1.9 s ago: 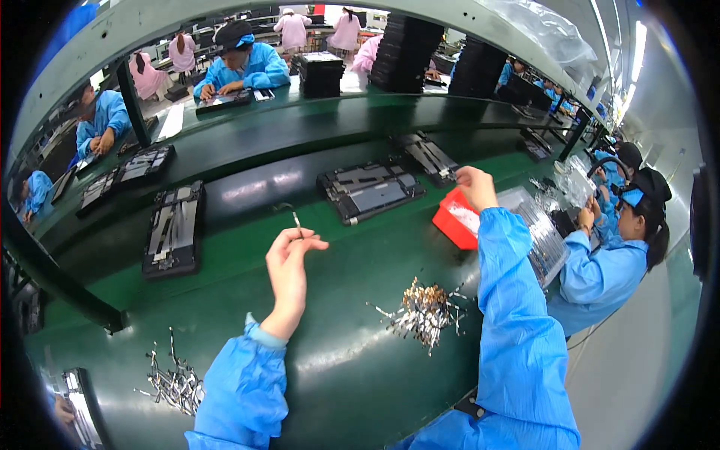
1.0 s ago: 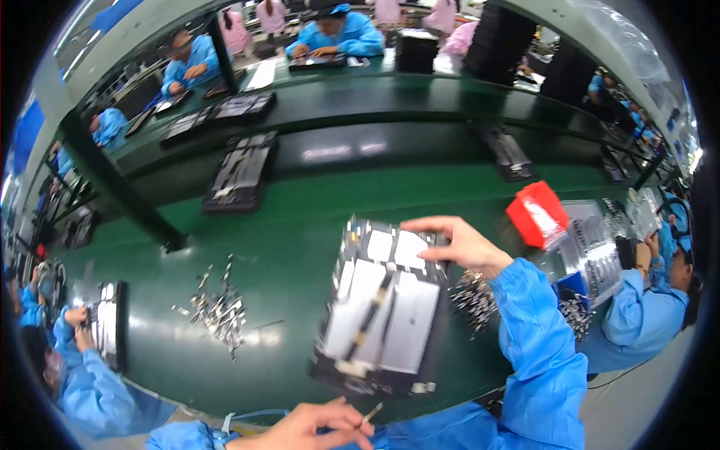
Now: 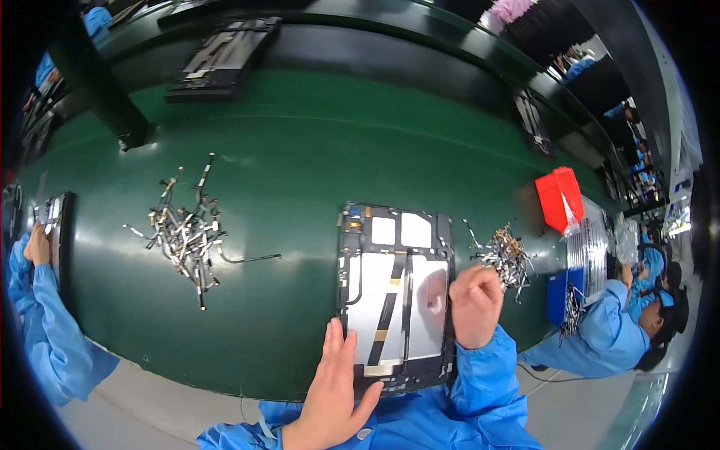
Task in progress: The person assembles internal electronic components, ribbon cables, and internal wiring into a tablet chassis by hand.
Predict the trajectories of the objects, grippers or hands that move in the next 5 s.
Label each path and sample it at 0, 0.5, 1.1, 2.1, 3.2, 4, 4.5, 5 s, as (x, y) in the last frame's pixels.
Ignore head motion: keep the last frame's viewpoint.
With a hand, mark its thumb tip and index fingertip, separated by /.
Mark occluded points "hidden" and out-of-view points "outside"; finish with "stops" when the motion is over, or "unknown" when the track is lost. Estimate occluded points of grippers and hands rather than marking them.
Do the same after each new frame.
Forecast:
thin black ribbon cable: (391, 361) (420, 363) (464, 391) (367, 306) (362, 313) (367, 293) (369, 292) (369, 286)
left hand: (376, 381)/(353, 333) (390, 370)/(395, 338) (429, 366)/(442, 354) (365, 375)/(340, 342) (373, 356)/(372, 345) (385, 350)/(365, 334) (385, 350)/(366, 334) (383, 353)/(373, 331)
right hand: (470, 290)/(471, 287) (451, 410)/(448, 406) (482, 395)/(478, 401) (373, 311)/(368, 300) (371, 313)/(369, 300) (376, 290)/(375, 277) (377, 273)/(382, 249) (398, 293)/(388, 266)

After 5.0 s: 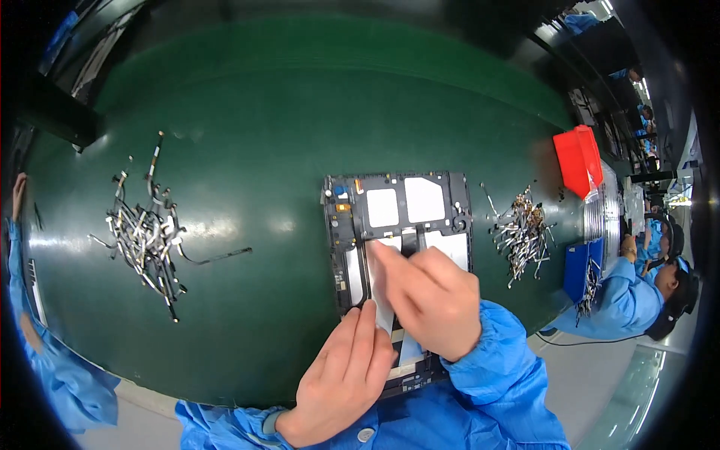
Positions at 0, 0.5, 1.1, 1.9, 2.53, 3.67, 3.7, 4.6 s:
open black tablet chassis: (399, 277) (410, 267) (311, 21) outside stops
thin black ribbon cable: (216, 258) (216, 258) (276, 314) (350, 368) (375, 390) (427, 360) (426, 357) hidden
left hand: (387, 352)/(373, 327) (395, 363)/(340, 299) (241, 323)/(220, 278) (353, 397)/(356, 388) (339, 380)/(338, 380) (395, 375)/(401, 361) (395, 378)/(400, 365) (423, 377)/(438, 358)
right hand: (401, 281)/(387, 251) (474, 295)/(501, 233) (340, 19)/outside (441, 338)/(432, 330) (381, 379)/(367, 358) (413, 368)/(422, 357) (411, 372)/(416, 363) (466, 344)/(473, 336)

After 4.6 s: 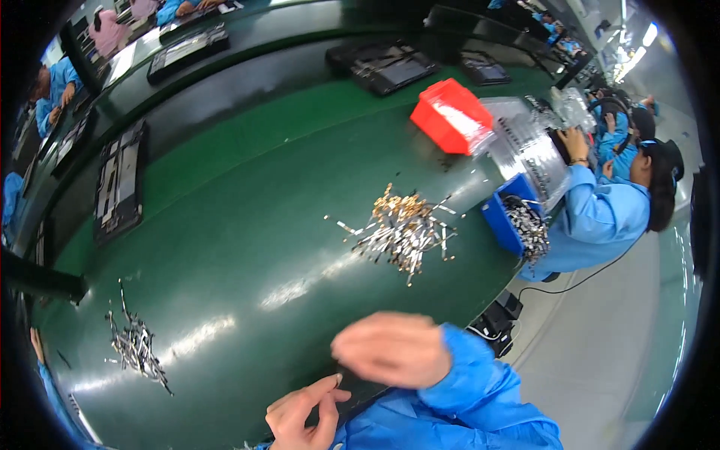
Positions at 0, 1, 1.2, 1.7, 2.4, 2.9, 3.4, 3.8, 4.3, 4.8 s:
open black tablet chassis: (385, 64) (399, 81) (398, 79) (301, 186) (268, 297) (261, 305) stops
thin black ribbon cable: hidden hidden (320, 303) (213, 380) (280, 346) (257, 368) (235, 332) (239, 334) (235, 340) (236, 322)
left hand: (330, 392)/(335, 375) (312, 338)/(316, 317) (313, 341)/(316, 319) (232, 402)/(225, 390) (283, 382)/(285, 369) (276, 401)/(273, 389) (227, 382)/(216, 369) (234, 372)/(226, 356) (237, 377)/(235, 366) (261, 366)/(254, 363)
right hand: (352, 358)/(344, 351) (417, 77)/(416, 65) (425, 71)/(427, 68) (295, 94)/(291, 102) (341, 296)/(338, 237) (291, 375)/(248, 372) (242, 332)/(229, 325) (246, 330)/(230, 327) (242, 336)/(226, 329) (240, 323)/(225, 308)

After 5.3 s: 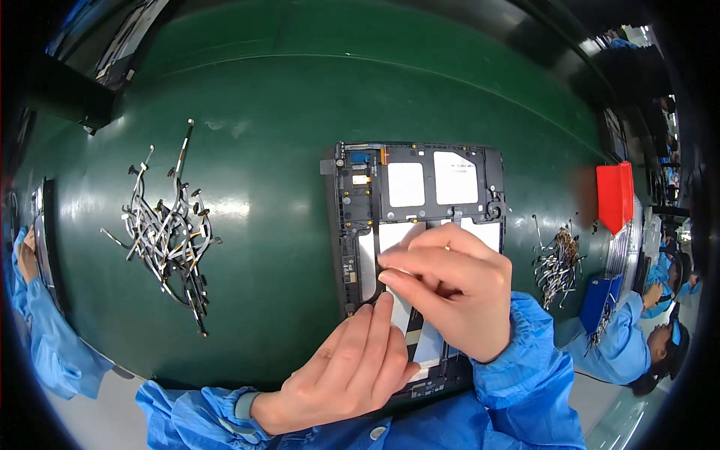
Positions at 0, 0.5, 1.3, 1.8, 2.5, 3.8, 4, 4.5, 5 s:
open black tablet chassis: (419, 265) (419, 265) (413, 276) (425, 235) outside stops
thin black ribbon cable: (378, 270) (379, 266) (379, 257) (368, 178) hidden hidden hidden hidden hidden
thin black ribbon cable: (183, 153) (183, 153) (183, 153) (183, 153) (149, 168) (386, 337) (398, 384) (421, 352) (435, 368)
left hand: (415, 361)/(377, 329) (416, 361)/(378, 324) (399, 363)/(384, 328) (286, 267)/(267, 232) (135, 142)/(134, 134) (376, 378)/(393, 359) (397, 399)/(399, 386) (397, 389)/(420, 359) (410, 397)/(432, 370)
right hand: (392, 275)/(390, 254) (391, 250)/(391, 237) (480, 273)/(479, 229) (521, 251)/(546, 170) (371, 9)/outside (392, 383)/(393, 378) (409, 403)/(409, 400) (432, 387)/(444, 387) (642, 209)/(643, 206)

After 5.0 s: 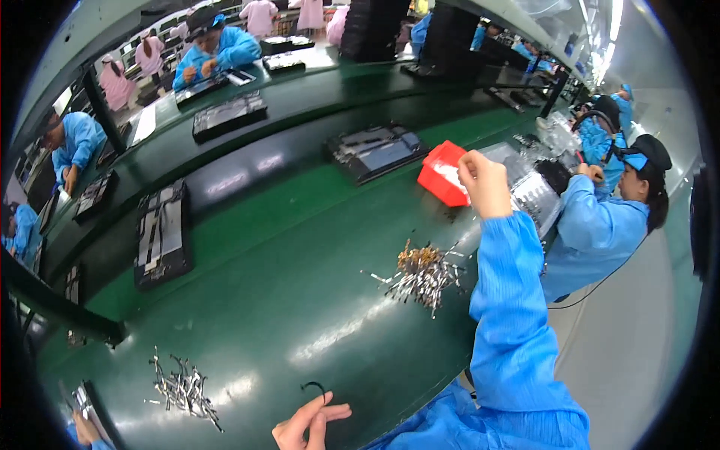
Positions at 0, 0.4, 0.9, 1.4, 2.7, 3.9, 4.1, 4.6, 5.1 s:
open black tablet chassis: (377, 152) (377, 152) (360, 154) (307, 160) (319, 358) stops
thin black ribbon cable: (322, 390) (317, 386) (299, 368) (281, 389) (303, 383) (307, 387) (309, 386) (302, 365) (298, 365)
left hand: (321, 413)/(328, 394) (311, 409)/(318, 391) (298, 398)/(304, 383) (286, 410)/(289, 393) (329, 429)/(306, 409) (357, 414)/(338, 403) (370, 410)/(345, 399) (360, 400)/(335, 409) (361, 400)/(335, 411)
right hand: (461, 166)/(461, 162) (461, 163)/(468, 161) (396, 155)/(415, 134) (354, 109)/(351, 115) (312, 381)/(303, 375) (316, 384)/(305, 377) (315, 384)/(304, 375) (311, 367)/(304, 357) (301, 359)/(292, 353)

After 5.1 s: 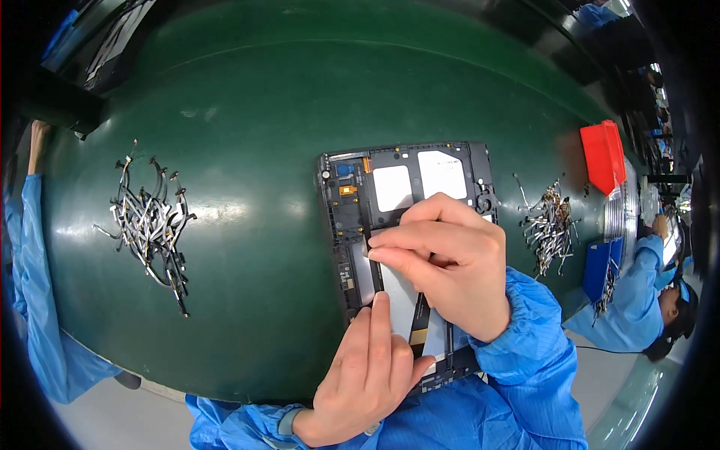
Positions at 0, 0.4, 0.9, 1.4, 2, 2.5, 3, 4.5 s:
open black tablet chassis: (411, 261) (411, 261) (411, 261) (416, 270) (368, 47) outside outside outside
bunch of gold-tipped ribbon cables: (549, 226) (549, 226) (549, 226) (549, 226) (549, 226) (533, 221) (492, 226) (476, 215)
left hand: (428, 349)/(379, 346) (428, 349)/(380, 344) (428, 347)/(384, 340) (402, 368)/(353, 312) (254, 57)/(214, 16) outside outside (489, 286)/(498, 271)
right hand: (384, 251)/(379, 237) (385, 247)/(385, 231) (403, 281)/(385, 239) (479, 286)/(494, 226) (494, 91)/(483, 45) (522, 250)/(545, 209) (488, 255)/(512, 197) (529, 248)/(539, 230)

